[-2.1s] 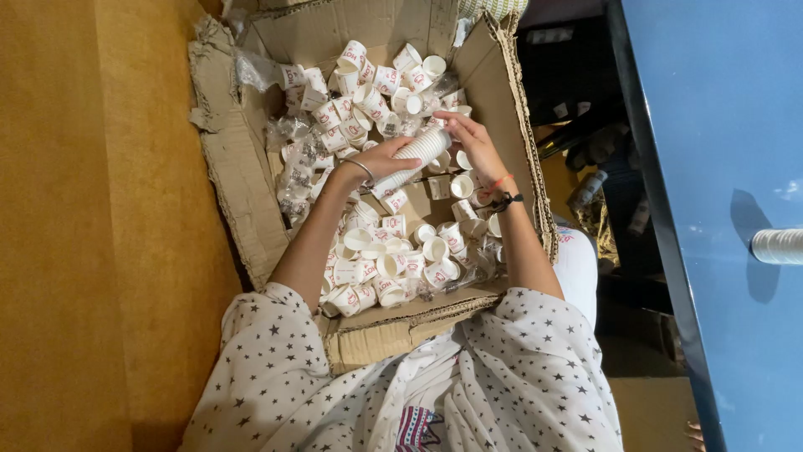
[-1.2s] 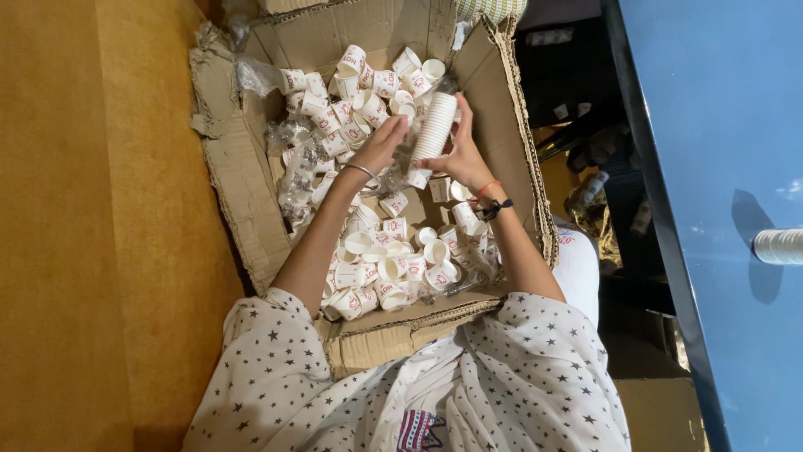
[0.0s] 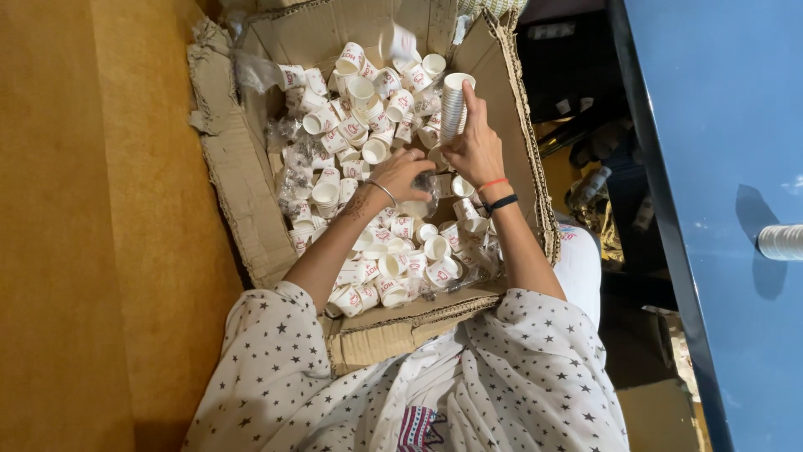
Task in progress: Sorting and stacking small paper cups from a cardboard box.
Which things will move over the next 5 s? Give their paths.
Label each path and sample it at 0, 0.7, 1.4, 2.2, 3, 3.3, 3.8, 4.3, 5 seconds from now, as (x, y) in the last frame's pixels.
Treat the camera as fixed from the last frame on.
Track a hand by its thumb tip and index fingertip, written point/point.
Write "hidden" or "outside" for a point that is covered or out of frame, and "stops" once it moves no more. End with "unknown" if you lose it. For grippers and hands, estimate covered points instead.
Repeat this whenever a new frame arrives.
tall stack of paper cups with clear plastic sleeve: (453, 116) (454, 114) (467, 99) (430, 120) (405, 136) (423, 141) (484, 159) (482, 169) outside
left hand: (426, 201)/(432, 167) (444, 194)/(438, 200) (416, 142)/(416, 147) (422, 154)/(423, 107) (412, 131)/(414, 101) (419, 129)/(415, 98) (458, 175)/(484, 126) (434, 107)/(450, 120) (453, 131)/(464, 144)
right hand: (442, 150)/(470, 80) (445, 148)/(471, 79) (438, 130)/(506, 73) (434, 129)/(450, 113) (418, 139)/(410, 134) (428, 135)/(430, 129) (465, 176)/(474, 141) (483, 227)/(498, 183) outside

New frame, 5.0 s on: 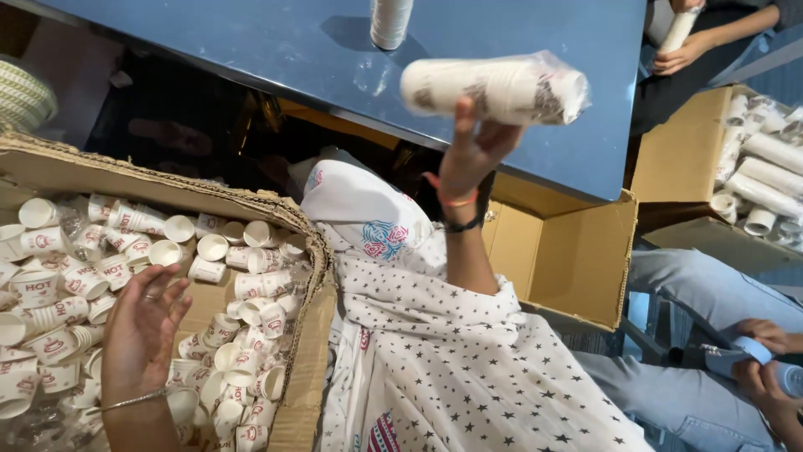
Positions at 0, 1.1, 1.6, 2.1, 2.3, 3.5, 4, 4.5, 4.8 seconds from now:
tall stack of paper cups with clear plastic sleeve: (494, 90) outside (426, 1) stops
left hand: (132, 279)/(159, 269) (163, 276)/(184, 262) (199, 295)/(193, 292) (187, 327)/(171, 329) (197, 321)/(177, 321) (341, 404)/(363, 334) (327, 381)/(342, 363) (292, 342)/(287, 346) (256, 338)/(252, 335)
right hand: (463, 104)/(506, 81) (417, 7)/outside (221, 205)/(184, 180) outside outside outside outside outside outside

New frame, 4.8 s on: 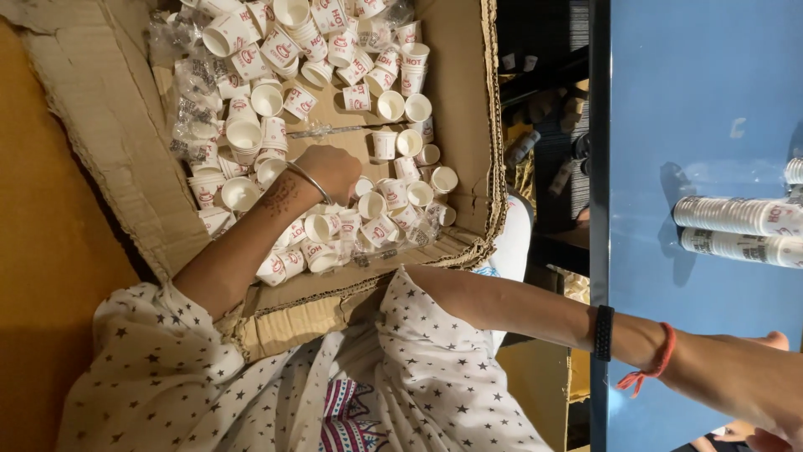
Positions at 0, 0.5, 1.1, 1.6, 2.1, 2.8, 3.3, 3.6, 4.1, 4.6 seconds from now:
short stack of white paper cups: hidden hidden hidden hidden (322, 37) (313, 25) (358, 79) (368, 88) (365, 69) (340, 45)
left hand: (338, 196)/(337, 192) (321, 156)/(325, 151) (334, 121)/(322, 58) (318, 89)/(319, 42) (330, 42)/(318, 20) (321, 37)/(306, 3) (344, 93)/(352, 59) (382, 117)/(379, 74) (378, 90)/(358, 34) (360, 46)/(344, 29)
right hand: outside outside (383, 82)/(401, 41) (343, 143)/(334, 139) (388, 61)/(388, 53) (341, 122)/(356, 85) (377, 61)/(386, 94) (383, 91)/(389, 92) (391, 47)/(386, 62) (384, 40)/(379, 37)

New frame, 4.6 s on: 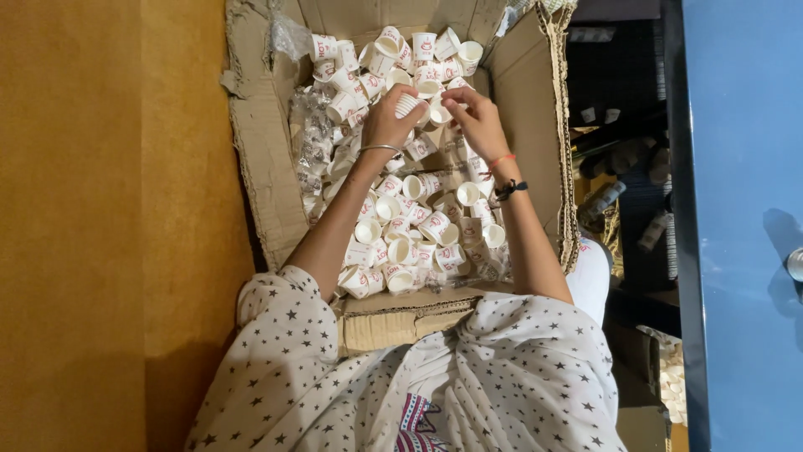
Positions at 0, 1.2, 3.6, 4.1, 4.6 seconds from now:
short stack of white paper cups: (409, 107) (408, 103) (473, 263) (456, 295) (445, 138)
left hand: (426, 107)/(413, 95) (425, 114)/(410, 82) (467, 285)/(502, 280) (446, 312)/(474, 310) (456, 143)/(459, 127)
right hand: (447, 101)/(442, 99) (440, 186)/(436, 176) unknown

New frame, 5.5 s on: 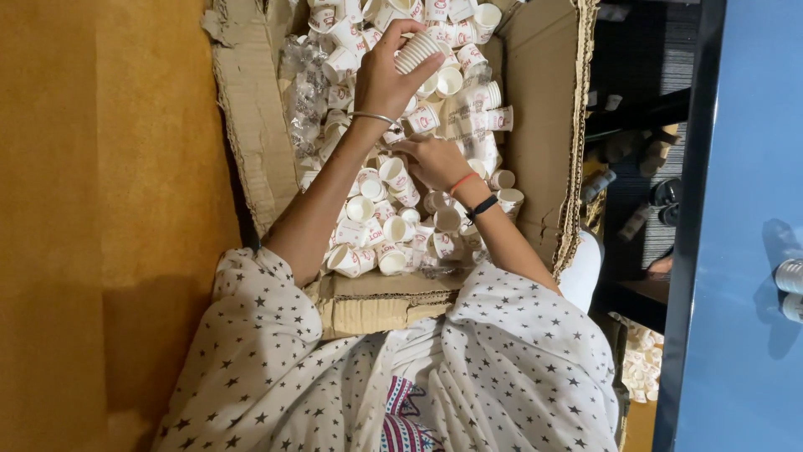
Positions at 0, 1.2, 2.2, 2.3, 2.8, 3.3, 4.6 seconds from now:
short stack of white paper cups: (417, 53) (425, 60) (446, 103) (451, 103) (432, 96) (437, 96) (444, 86)
white paper cup with red HOT print: hidden hidden (478, 130) (461, 142) hidden hidden hidden
left hand: (441, 58)/(421, 33) (450, 67)/(431, 37) (461, 123)/(458, 79) (464, 114)/(461, 76) (444, 106)/(434, 84) (443, 111)/(430, 84) (454, 108)/(444, 70)
right hand: (410, 166)/(388, 150) (414, 156)/(413, 140) (483, 100)/(468, 92) (479, 103)/(461, 96) (448, 136)/(447, 117) (420, 165)/(432, 119) (469, 94)/(465, 85)

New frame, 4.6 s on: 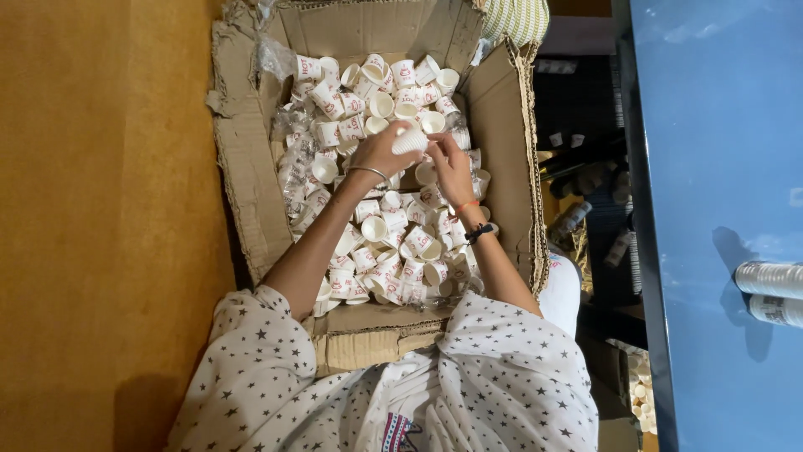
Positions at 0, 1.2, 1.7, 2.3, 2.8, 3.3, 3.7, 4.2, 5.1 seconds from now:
short stack of white paper cups: (409, 141) (404, 126) (405, 126) (406, 123) (417, 146) (421, 145) (421, 144) (419, 142) (386, 101)
small white paper cup with red print: hidden hidden hidden hidden (443, 134) (455, 141) (457, 146) (470, 132) hidden
left hand: (419, 157)/(408, 128) (416, 133)/(405, 108) (417, 134)/(408, 111) (420, 131)/(405, 104) (424, 163)/(415, 117) (429, 163)/(421, 124) (429, 161)/(420, 121) (425, 159)/(417, 119) (402, 124)/(380, 89)
right hand: (430, 144)/(426, 138) (386, 200)/(397, 185) (387, 208)/(390, 182) (406, 174)/(415, 156) (449, 132)/(445, 134) (449, 131)/(444, 128) (456, 156)/(459, 144) (470, 145)/(477, 120) (446, 151)/(449, 128)

